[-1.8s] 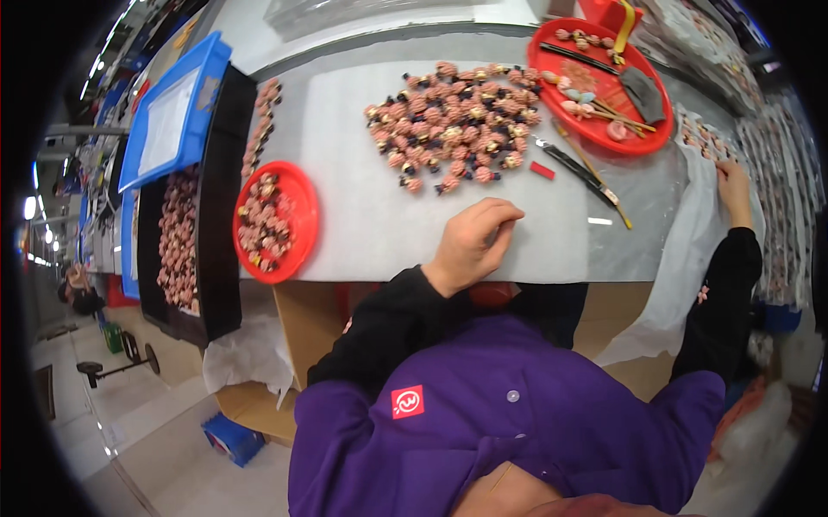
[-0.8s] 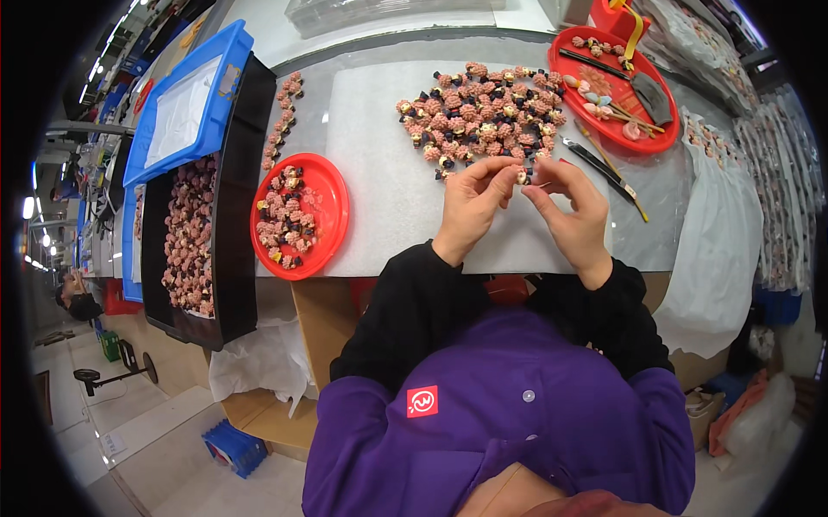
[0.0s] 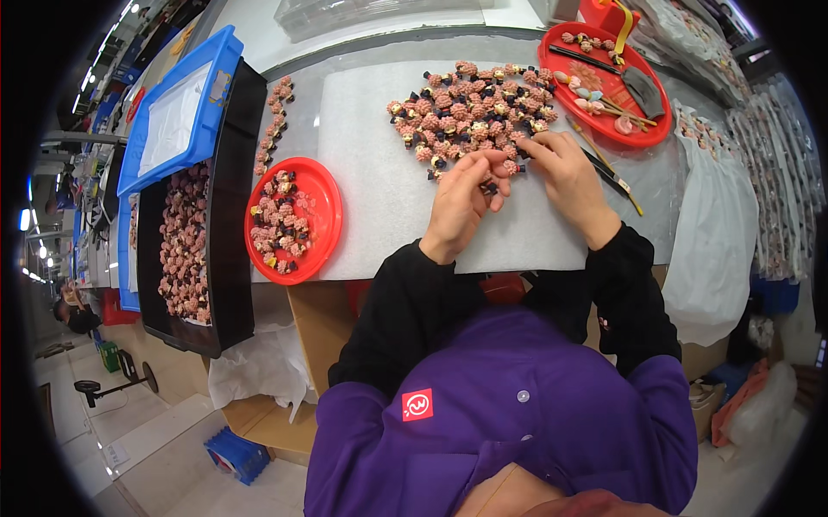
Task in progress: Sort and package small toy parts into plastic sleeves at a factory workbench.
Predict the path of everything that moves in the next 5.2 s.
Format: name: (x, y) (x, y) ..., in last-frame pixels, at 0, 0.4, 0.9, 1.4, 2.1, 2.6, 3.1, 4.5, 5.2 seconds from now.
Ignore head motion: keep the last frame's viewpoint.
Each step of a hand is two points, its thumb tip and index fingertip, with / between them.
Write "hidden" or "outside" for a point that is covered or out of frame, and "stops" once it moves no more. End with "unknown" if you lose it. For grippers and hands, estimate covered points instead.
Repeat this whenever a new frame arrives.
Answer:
small pink and black toy figurine: (489, 187) (493, 186) (499, 183) (509, 185) hidden hidden hidden hidden hidden
small pink and black toy figurine: hidden (516, 182) (525, 183) (526, 197) hidden hidden hidden hidden hidden
left hand: (473, 155)/(501, 151) (509, 170)/(520, 170) (518, 191)/(522, 164) (520, 193)/(522, 162) (522, 215)/(522, 171) (518, 226)/(525, 179) (454, 159)/(465, 160) (495, 165)/(515, 153) (510, 170)/(512, 168)
right hand: (538, 161)/(524, 138) (534, 188)/(535, 159) (536, 196)/(539, 175) (527, 189)/(519, 166) (683, 135)/(684, 110) (723, 157)/(726, 148) (618, 126)/(614, 109) (535, 150)/(538, 121) (529, 188)/(531, 168)

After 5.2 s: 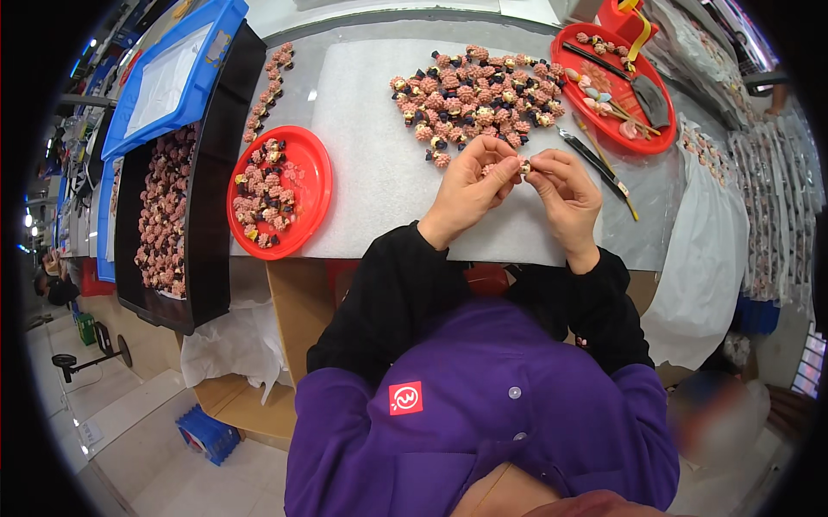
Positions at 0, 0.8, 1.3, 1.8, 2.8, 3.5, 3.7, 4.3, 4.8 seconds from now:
left hand: (513, 159)/(515, 158) (513, 182)/(512, 149) (501, 167)/(499, 150) (499, 176)/(499, 157) (494, 171)/(486, 141) (493, 173)/(493, 152) (493, 172)/(492, 152) (506, 174)/(506, 175) (439, 121)/(465, 127)
right hand: (530, 180)/(535, 160) (528, 184)/(525, 175) (520, 190)/(514, 162) (517, 196)/(504, 165) (511, 185)/(504, 162) (730, 198)/(731, 183) (727, 193)/(728, 187) (732, 174)/(735, 167) (561, 120)/(554, 99)

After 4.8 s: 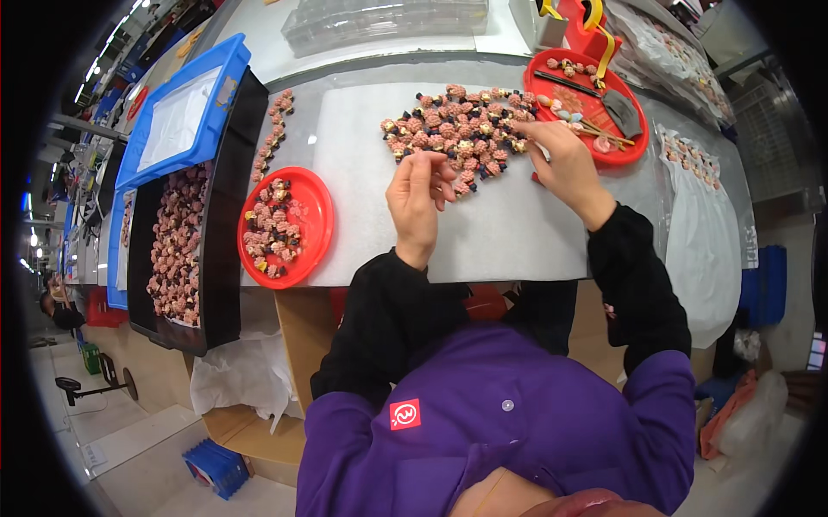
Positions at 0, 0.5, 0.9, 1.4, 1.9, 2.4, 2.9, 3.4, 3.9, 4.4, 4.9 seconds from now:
small pink and black toy figurine: hidden hidden (477, 179) (461, 177) (464, 172) (469, 165) (433, 181) (439, 178) (445, 176) (451, 173) (471, 178)
small pink and black toy figurine: hidden hidden hidden hidden hidden hidden (465, 145) (477, 189) (479, 176) (481, 176) (487, 186)
left hand: (422, 158)/(446, 161) (455, 175)/(458, 157) (473, 186)/(476, 161) (464, 181)/(453, 169) (461, 174)/(462, 157) (457, 167)/(460, 146) (417, 156)/(425, 144) (476, 191)/(474, 170) (469, 177)/(467, 162) (468, 182)/(467, 156) (479, 192)/(471, 164)
right hand: (533, 145)/(524, 126) (490, 155)/(483, 133) (490, 175)/(491, 171) (471, 191)/(467, 167) (477, 180)/(470, 163) (476, 182)/(488, 149) (474, 149)/(467, 125) (485, 181)/(474, 175) (483, 187)/(488, 155) (491, 185)/(493, 164) (487, 184)/(478, 167)

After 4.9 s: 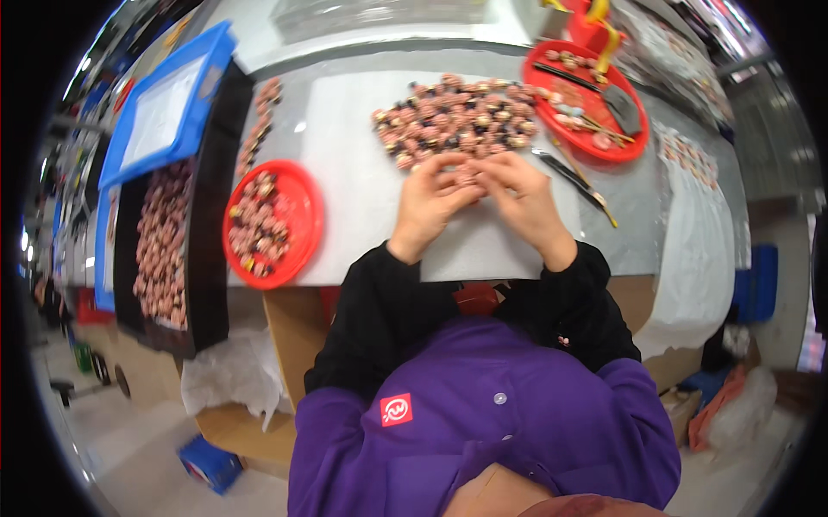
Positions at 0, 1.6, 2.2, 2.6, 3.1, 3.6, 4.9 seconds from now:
small pink and black toy figurine: hidden hidden (480, 167) (480, 180) (458, 171) (433, 181) (473, 187)
small pink and black toy figurine: hidden hidden hidden hidden hidden (486, 157) (492, 194)
left hand: (472, 189)/(464, 159) (434, 164)/(436, 156) (459, 168)/(464, 159) (467, 180)/(472, 160) (449, 164)/(458, 150) (454, 168)/(460, 159) (481, 192)/(475, 161)
right hand: (480, 180)/(471, 163) (601, 167)/(597, 145) (491, 174)/(488, 158) (487, 191)/(493, 160) (486, 172)/(494, 156) (489, 168)/(493, 154) (486, 200)/(484, 175)

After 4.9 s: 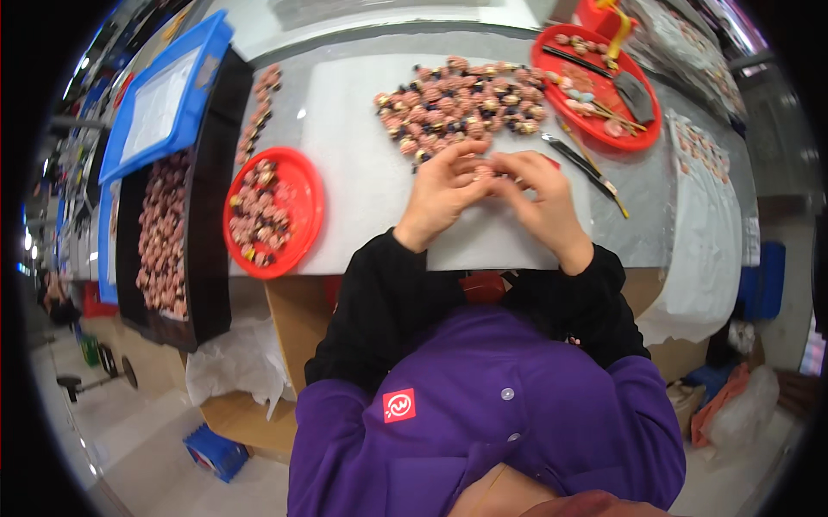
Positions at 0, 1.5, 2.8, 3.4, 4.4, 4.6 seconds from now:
small pink and black toy figurine: hidden hidden (470, 162) (471, 163) (439, 171) (446, 170)
left hand: (490, 178)/(485, 145) (453, 149)/(447, 145) (458, 160)/(462, 143) (459, 163)/(465, 150) (457, 156)/(461, 146) (467, 162)/(480, 158)
right hand: (495, 186)/(494, 160) (688, 164)/(690, 155) (477, 175)/(478, 159) (480, 171)/(486, 141) (491, 162)/(480, 157) (498, 167)/(483, 161)

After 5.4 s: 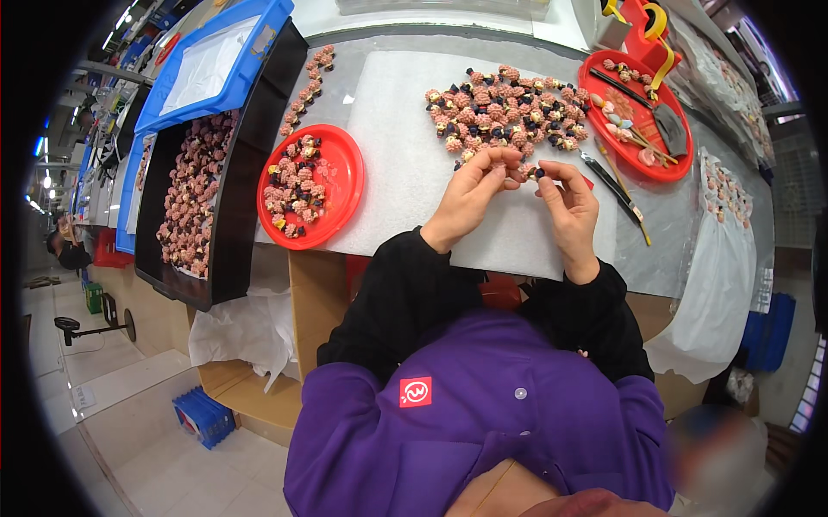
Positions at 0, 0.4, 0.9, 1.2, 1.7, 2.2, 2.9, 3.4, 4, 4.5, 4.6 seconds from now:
small pink and black toy figurine: (533, 172) (536, 180) (527, 188) hidden hidden hidden hidden hidden hidden hidden hidden
small pink and black toy figurine: hidden hidden hidden hidden hidden hidden hidden (520, 177) (504, 165) (494, 198) (498, 200)
left hand: (512, 178)/(517, 156) (514, 182)/(518, 155) (517, 185)/(519, 162) (504, 185)/(505, 167) (526, 213)/(531, 174) (527, 217)/(535, 187) (494, 166)/(487, 155) (511, 171)/(516, 157) (497, 162)/(507, 147) (507, 167)/(520, 169) (514, 172)/(527, 179)
right hand: (542, 182)/(540, 163) (549, 175)/(546, 165) (530, 184)/(527, 169) (510, 202)/(509, 169) (729, 215)/(736, 195) (728, 221)/(731, 218) (578, 201)/(574, 182) (530, 192)/(528, 170) (530, 161)/(536, 140) (529, 170)/(543, 149) (524, 184)/(543, 149)

